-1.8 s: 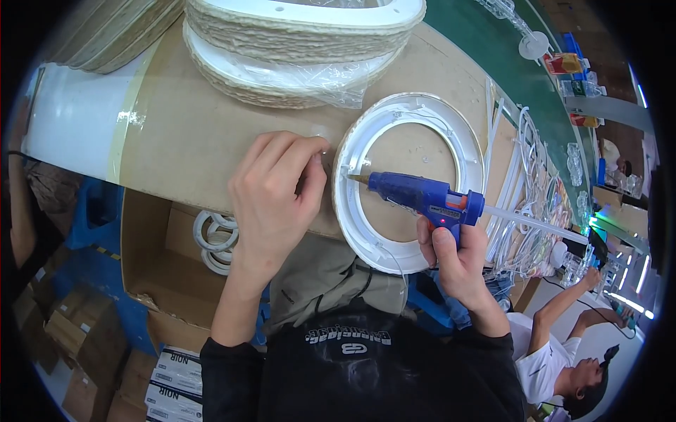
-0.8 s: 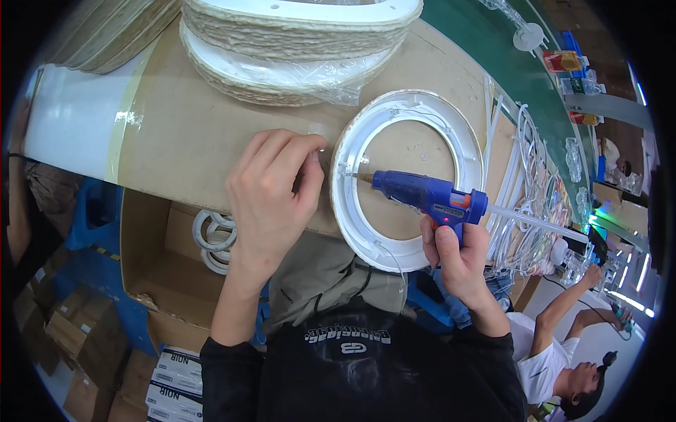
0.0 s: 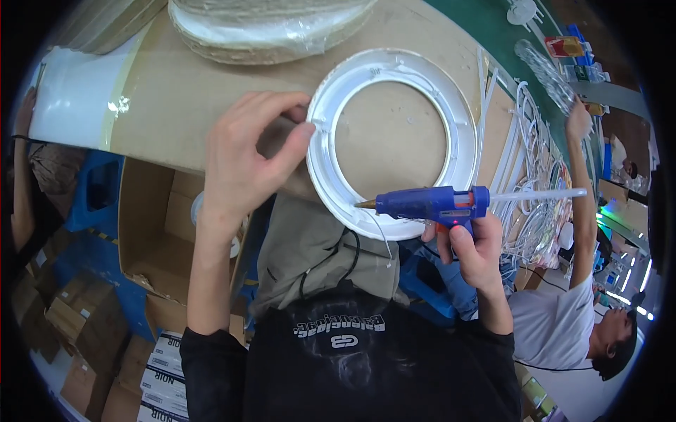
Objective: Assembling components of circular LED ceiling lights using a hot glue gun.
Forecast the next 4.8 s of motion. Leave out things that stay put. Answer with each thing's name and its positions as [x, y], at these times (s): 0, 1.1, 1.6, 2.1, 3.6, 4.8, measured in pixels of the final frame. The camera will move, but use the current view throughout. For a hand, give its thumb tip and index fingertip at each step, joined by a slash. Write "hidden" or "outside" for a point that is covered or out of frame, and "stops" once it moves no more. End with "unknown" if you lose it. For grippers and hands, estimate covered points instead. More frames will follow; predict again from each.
blue hot glue gun: [435, 205] [430, 205] [433, 203] [433, 201] [478, 235] [474, 239]
right hand: [457, 223]/[434, 206] [444, 226]/[433, 207] [448, 226]/[436, 209] [449, 224]/[437, 209] [480, 258]/[484, 231] [476, 268]/[484, 233]

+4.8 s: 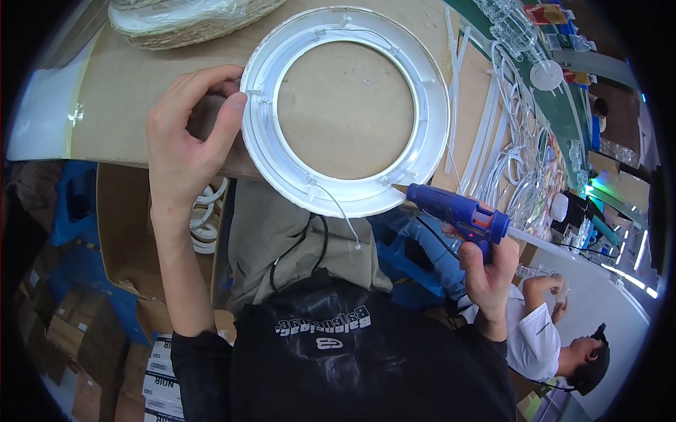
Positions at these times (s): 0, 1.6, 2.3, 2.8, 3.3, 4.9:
blue hot glue gun: [457, 211] [492, 153] [494, 154] [489, 159] [502, 100] [477, 71]
right hand: [461, 244]/[468, 203] [496, 177]/[487, 177] [496, 179]/[489, 177] [491, 185]/[494, 165] [511, 129]/[498, 122] [488, 93]/[476, 104]

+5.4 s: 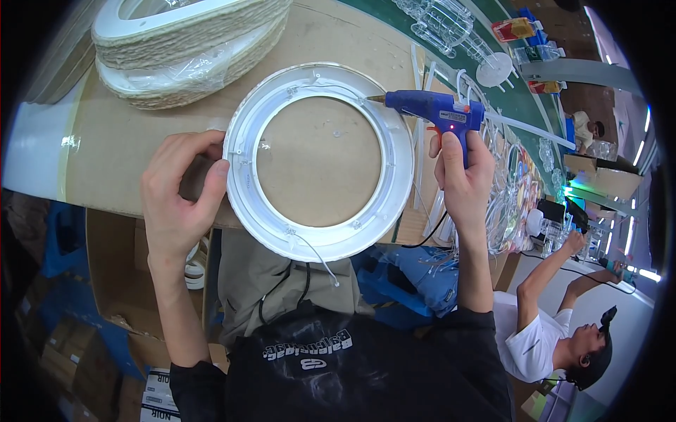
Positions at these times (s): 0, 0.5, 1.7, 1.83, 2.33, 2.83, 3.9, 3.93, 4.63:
blue hot glue gun: [438, 110] [437, 109] [484, 199] [478, 195] [464, 202] [453, 192] [444, 199] stops
white ring lamp housing with wiring: [318, 161] [318, 160] [306, 155] hidden hidden hidden hidden hidden hidden
right hand: [448, 130]/[439, 142] [446, 132]/[438, 141] [485, 224]/[465, 210] [480, 221]/[461, 209] [467, 224]/[452, 221] [455, 216]/[442, 208] [446, 221]/[430, 214] stops

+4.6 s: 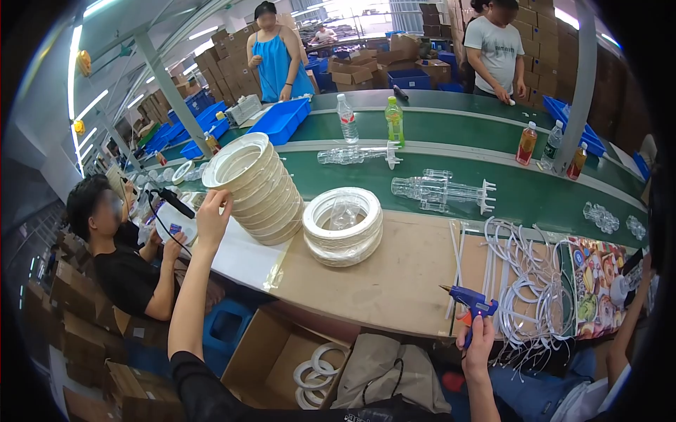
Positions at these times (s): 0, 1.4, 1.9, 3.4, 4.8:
blue hot glue gun: [473, 302] [463, 303] [466, 308] [502, 304] [487, 299]
white ring lamp housing: [342, 213] [342, 213] [340, 216] [409, 272] [429, 278]
clear plastic wrap: [344, 214] [344, 214] [334, 217] [422, 336] hidden
left hand: [230, 200]/[228, 195] [299, 226]/[300, 217] [329, 259]/[331, 240] [376, 261]/[379, 255] [329, 378]/[329, 371]
right hand: [480, 315]/[469, 313] [467, 316]/[458, 314] [470, 322]/[460, 320] [507, 321]/[496, 312] [490, 313]/[474, 311]

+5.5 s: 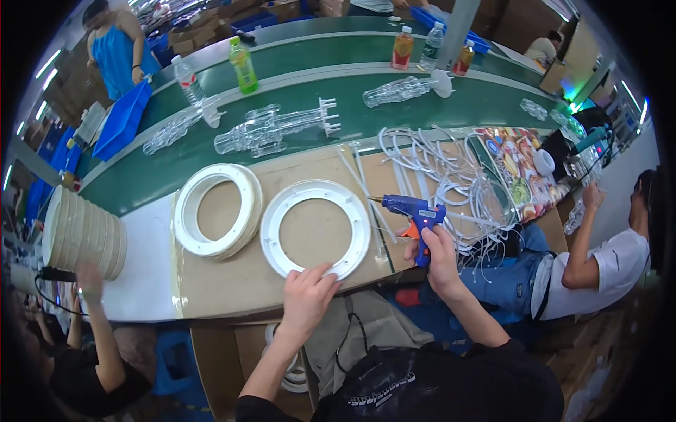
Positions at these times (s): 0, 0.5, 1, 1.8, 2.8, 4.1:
blue hot glue gun: [416, 211] [377, 166] [356, 165] [387, 165] stops
white ring lamp housing: [315, 231] [318, 234] [320, 239] [361, 233] stops
left hand: [334, 285]/[331, 278] [297, 278]/[295, 275] [301, 288]/[297, 283] [281, 277]/[281, 267] [277, 274]/[281, 267] [284, 275]/[289, 270]
right hand: [427, 226]/[410, 225] [391, 177]/[380, 180] [367, 169]/[367, 181] [512, 188]/[517, 180] [514, 134]/[515, 136] [472, 165]/[476, 148]

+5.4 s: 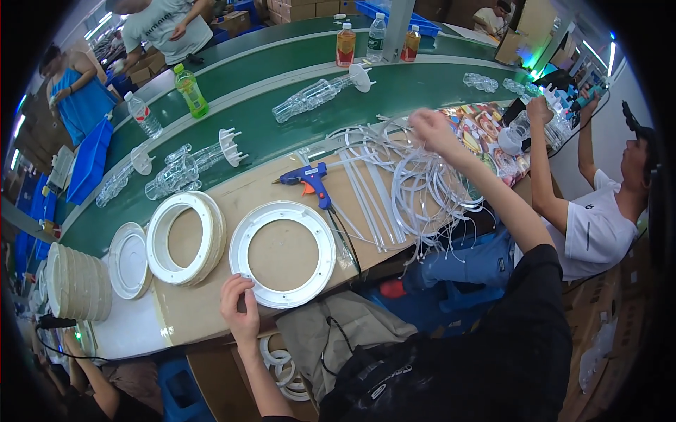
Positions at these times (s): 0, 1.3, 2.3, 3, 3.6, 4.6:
white LED strip with wires: [414, 169] [395, 252] [320, 326] [303, 303] [305, 219] [306, 220]
left hand: [248, 291]/[251, 286] [296, 304]/[289, 282] [288, 347]/[288, 322] [278, 308]/[282, 283] [252, 252]/[251, 237] [250, 258]/[248, 237]
right hand: [412, 118]/[410, 123] [456, 149]/[438, 175] [376, 336]/[359, 334] [347, 313]/[325, 293] [332, 218]/[319, 212] [327, 218]/[315, 213]

